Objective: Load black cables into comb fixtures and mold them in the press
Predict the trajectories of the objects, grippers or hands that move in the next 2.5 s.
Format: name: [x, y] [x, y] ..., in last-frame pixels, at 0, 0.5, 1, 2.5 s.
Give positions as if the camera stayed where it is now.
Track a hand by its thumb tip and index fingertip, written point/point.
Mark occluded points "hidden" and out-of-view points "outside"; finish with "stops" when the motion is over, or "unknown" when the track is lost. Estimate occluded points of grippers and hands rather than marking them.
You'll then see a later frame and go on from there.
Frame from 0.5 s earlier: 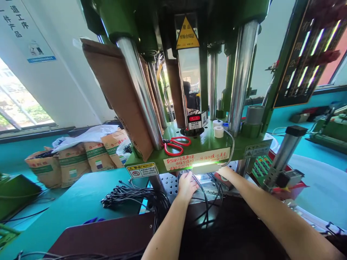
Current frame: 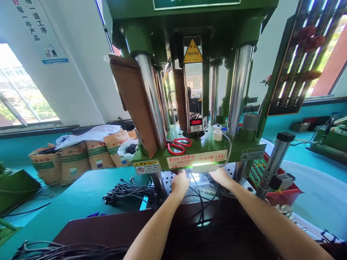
left hand: [186, 178]/[187, 174] [192, 171]/[190, 172] [190, 173]/[193, 173] [196, 169]/[197, 169]
right hand: [210, 169]/[206, 167] [201, 168]/[202, 167] [202, 168]/[201, 166] [197, 166]/[197, 169]

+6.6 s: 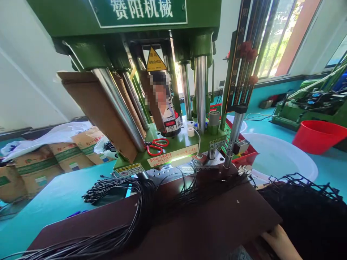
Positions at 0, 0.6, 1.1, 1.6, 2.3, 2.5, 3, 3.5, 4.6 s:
bunch of black cables: hidden hidden hidden hidden [224, 186] [223, 200] [227, 247] [217, 233] [211, 217]
right hand: [258, 226]/[258, 221] [267, 237]/[263, 225] [215, 177]/[212, 177] [230, 173]/[227, 175] [240, 194]/[227, 181] [239, 185]/[224, 177] [226, 211]/[211, 210] [241, 201]/[225, 197] [213, 171]/[206, 170]

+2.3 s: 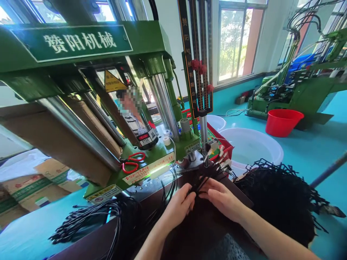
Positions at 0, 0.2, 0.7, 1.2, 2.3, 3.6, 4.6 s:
metal comb fixture: [190, 169] [190, 169] [190, 169] [190, 169] [186, 170] [198, 185] [198, 187]
bunch of black cables: [198, 186] [196, 200] [201, 245] [195, 233] [189, 218] [195, 224] [192, 231]
left hand: [194, 192]/[193, 197] [194, 222]/[191, 226] [202, 233]/[213, 243] [196, 217]/[200, 220] [192, 199]/[195, 207] [197, 199]/[200, 206] [185, 197]/[188, 204]
right hand: [209, 190]/[200, 180] [205, 182]/[194, 178] [197, 210]/[185, 212] [208, 197]/[197, 196] [192, 173]/[187, 173] [208, 196]/[202, 188] [209, 198]/[203, 190]

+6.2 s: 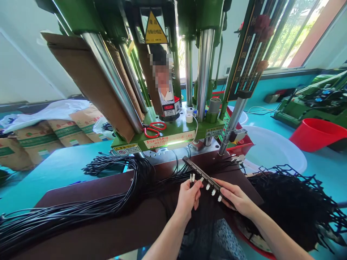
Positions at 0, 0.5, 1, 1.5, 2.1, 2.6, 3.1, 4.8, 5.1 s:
metal comb fixture: [204, 176] [204, 177] [202, 178] [202, 179] [201, 183] [206, 189] [201, 181] stops
bunch of black cables: [202, 205] [201, 207] [198, 207] [199, 209] [198, 210] [208, 217] [205, 211] [206, 201] [206, 201]
left hand: [202, 178]/[201, 186] [191, 175]/[194, 183] [197, 178]/[192, 186] [189, 176]/[191, 189] [189, 179]/[187, 193] [196, 182]/[193, 198] [171, 186]/[173, 195] [130, 200]/[123, 190] [169, 161]/[166, 157]
right hand: [220, 188]/[210, 179] [220, 189]/[210, 180] [219, 190]/[209, 181] [220, 191]/[209, 182] [220, 193]/[209, 185] [228, 202]/[215, 191] [220, 186]/[215, 184] [214, 169]/[210, 166] [214, 168]/[210, 166]

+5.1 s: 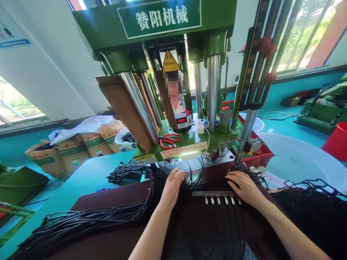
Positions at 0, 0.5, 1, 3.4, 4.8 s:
bunch of black cables: [196, 176] [197, 172] [197, 172] [197, 170] [156, 224]
left hand: [183, 172]/[180, 168] [196, 159]/[203, 158] [198, 159]/[199, 158] [199, 158]/[198, 158] [161, 228]/[164, 232]
right hand: [230, 181]/[225, 178] [229, 181]/[225, 178] [229, 181]/[225, 178] [225, 160]/[220, 159] [208, 143]/[207, 146]

